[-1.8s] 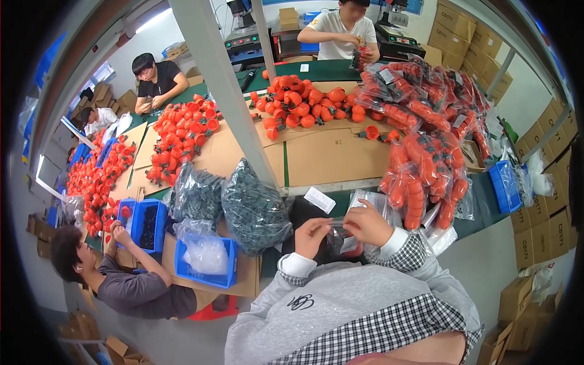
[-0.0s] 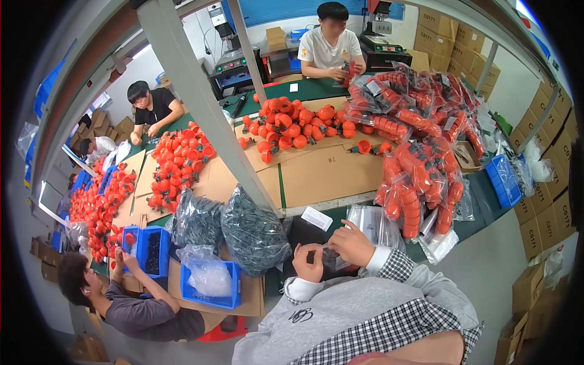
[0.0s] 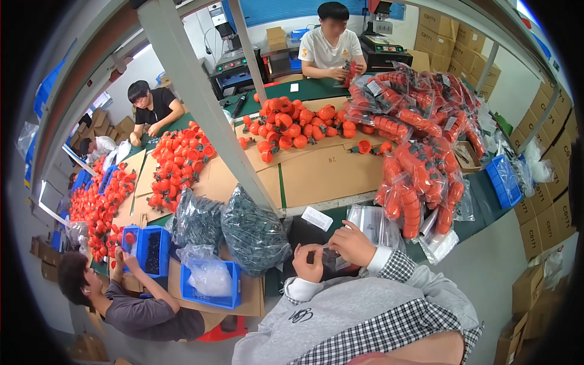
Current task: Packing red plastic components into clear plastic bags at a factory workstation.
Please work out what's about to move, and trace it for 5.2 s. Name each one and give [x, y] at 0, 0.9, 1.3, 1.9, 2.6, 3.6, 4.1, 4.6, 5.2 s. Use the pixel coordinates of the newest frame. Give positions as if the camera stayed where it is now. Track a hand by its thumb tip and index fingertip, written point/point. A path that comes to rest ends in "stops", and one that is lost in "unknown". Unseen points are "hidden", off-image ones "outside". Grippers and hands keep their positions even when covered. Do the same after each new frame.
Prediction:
filled clear bag of red cups: [338, 260] [335, 257] [333, 255] [329, 253] [333, 259] [348, 242] [418, 155] [426, 159] [426, 158]
left hand: [321, 248]/[320, 248] [316, 247]/[314, 248] [310, 247]/[309, 248] [303, 247]/[302, 248] [318, 247]/[317, 245] [304, 230]/[303, 227] [304, 246]/[307, 244] [305, 248]/[308, 247] [306, 253]/[310, 251]
right hand: [334, 247]/[335, 246] [342, 243]/[339, 241] [345, 241]/[342, 239] [350, 233]/[348, 232] [332, 246]/[331, 244] [358, 259]/[353, 231] [423, 165]/[431, 142] [393, 162]/[399, 146] [345, 204]/[345, 199]

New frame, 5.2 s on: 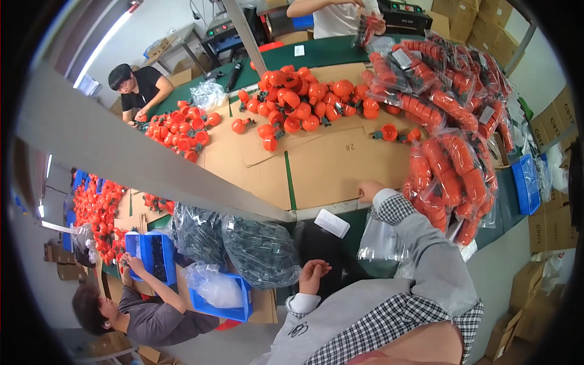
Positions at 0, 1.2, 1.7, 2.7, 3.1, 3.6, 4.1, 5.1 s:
clear plastic packing bag: hidden [394, 243] [360, 242] [344, 265] [339, 269] [354, 256] [360, 268] [370, 274]
left hand: [319, 264]/[323, 261] [357, 277]/[354, 257] [347, 263]/[350, 266] [344, 273]/[345, 280] [342, 282]/[348, 284] [362, 271]/[356, 274] [357, 276]/[357, 281] [374, 284]/[379, 284]
right hand: [362, 200]/[363, 193] [415, 213]/[410, 215] [385, 233]/[395, 215] [370, 302]/[375, 288] [369, 293]/[363, 291] [361, 274]/[362, 272] [358, 284]/[358, 282] [376, 283]/[379, 288]

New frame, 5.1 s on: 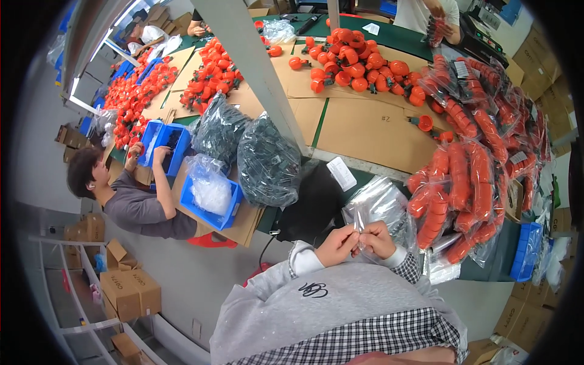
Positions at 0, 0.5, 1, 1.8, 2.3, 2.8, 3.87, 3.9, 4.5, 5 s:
clear plastic packing bag: [358, 224] [356, 200] [334, 163] [350, 145] [353, 163] [357, 168] [350, 160] [350, 160] [352, 179] [352, 172]
red plastic cup with valve: [425, 123] [425, 123] [425, 123] [365, 180] [353, 163] [355, 145] [352, 139] [352, 139] [350, 152] [354, 152]
red plastic cup with valve: [446, 137] [446, 137] [446, 137] [446, 137] [446, 137] [446, 137] [437, 132] [435, 130] [396, 134] [360, 192]
left hand: [358, 235]/[362, 240] [327, 209]/[321, 216] [325, 181]/[321, 188] [341, 167]/[332, 172] [350, 192]/[342, 195] [371, 226]/[364, 225] [332, 165]/[329, 173] [332, 166]/[328, 173] [348, 219]/[338, 220] [357, 222]/[351, 221]
right hand: [359, 236]/[359, 244] [383, 208]/[389, 214] [385, 149]/[382, 152] [374, 194]/[367, 196] [347, 172]/[343, 171] [348, 149]/[350, 141] [424, 134]/[436, 136] [422, 134]/[433, 136] [396, 149]/[392, 149] [357, 204]/[355, 199]

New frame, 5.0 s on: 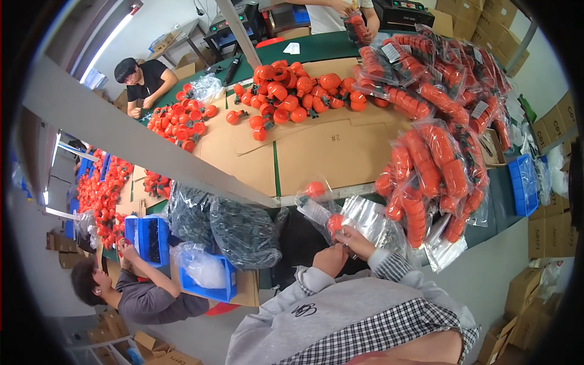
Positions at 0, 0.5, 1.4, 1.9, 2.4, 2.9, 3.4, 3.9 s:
clear plastic packing bag: [322, 208] [308, 190] [304, 185] [313, 188] [313, 192] [313, 190] [304, 190] [301, 193]
red plastic cup with valve: [316, 190] [287, 169] [284, 162] [287, 166] [289, 172] [293, 171] [285, 168] [278, 175]
red plastic cup with valve: [336, 224] [294, 177] [293, 171] [296, 172] [298, 178] [301, 176] [294, 174] [289, 180]
red plastic cup with valve: hidden hidden [338, 108] [373, 181] [335, 207] [313, 182] [304, 179] [299, 184]
left hand: [345, 251]/[339, 252] [317, 216]/[311, 223] [324, 218]/[320, 222] [329, 212]/[324, 216] [328, 218]/[324, 221] [336, 222]/[331, 224] [317, 216]/[313, 221] [321, 221]/[316, 224]
right hand: [338, 235]/[335, 230] [291, 184]/[289, 178] [330, 111]/[337, 107] [364, 192]/[361, 187] [347, 209]/[344, 211] [313, 193]/[315, 180] [329, 195]/[324, 197] [333, 140]/[333, 138]

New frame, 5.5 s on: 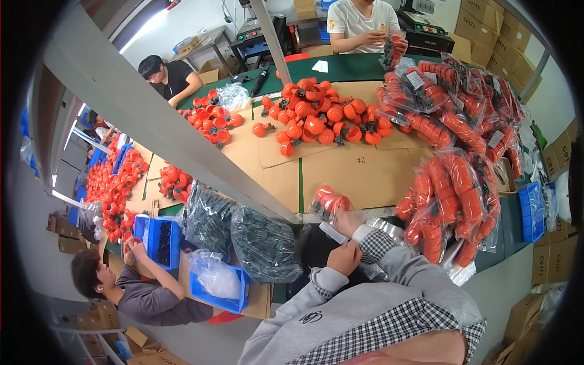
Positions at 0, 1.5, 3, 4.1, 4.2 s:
clear plastic packing bag: [333, 211] [336, 216] [339, 214] [348, 225] [348, 225]
red plastic cup with valve: [324, 193] [318, 198] [326, 193] [340, 204] [342, 204]
red plastic cup with valve: [329, 199] [323, 204] [331, 200] [345, 211] [347, 210]
red plastic cup with valve: [335, 203] [331, 207] [339, 207] [349, 217] [350, 216]
red plastic cup with valve: [342, 205] [337, 210] [345, 212] [354, 222] [355, 221]
red plastic cup with valve: hidden [369, 231] [351, 218] [359, 227] [360, 226]
red plastic cup with valve: hidden hidden [368, 166] [362, 231] [362, 232]
left hand: [359, 249]/[354, 249] [353, 242]/[349, 245] [352, 250]/[347, 252] [371, 270]/[367, 269] [372, 270]/[369, 269]
right hand: [330, 218]/[335, 217] [379, 239]/[366, 233] [367, 173]/[370, 174] [355, 243]/[359, 242] [355, 241]/[359, 242]

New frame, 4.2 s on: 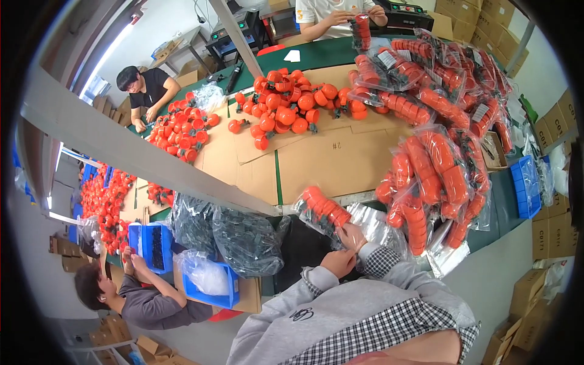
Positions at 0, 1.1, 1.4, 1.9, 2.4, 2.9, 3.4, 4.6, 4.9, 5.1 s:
clear plastic packing bag: [325, 214] [320, 207] [320, 206] [320, 206] [316, 205] [323, 210] stops
red plastic cup with valve: [360, 113] [360, 113] [358, 113] [338, 138] [347, 210] [362, 250] [408, 253] [397, 264] [397, 266] [392, 273]
crumpled clear plastic bag: hidden hidden hidden hidden hidden hidden [390, 271] [385, 282] [384, 282] [379, 282]
left hand: [354, 258]/[351, 257] [336, 227]/[328, 207] [338, 228]/[331, 209] [338, 228]/[330, 208] [334, 229]/[327, 210] [354, 255]/[352, 241] [358, 251]/[357, 260] [392, 271]/[389, 259] [389, 269]/[389, 257] [384, 261]/[385, 257]
right hand: [337, 229]/[341, 229] [350, 137]/[354, 131] [358, 116]/[365, 108] [343, 130]/[341, 134] [348, 232]/[340, 202] [361, 269]/[360, 242] [400, 264]/[407, 248] [387, 278]/[390, 266] [388, 281]/[390, 274] [382, 290]/[384, 284]

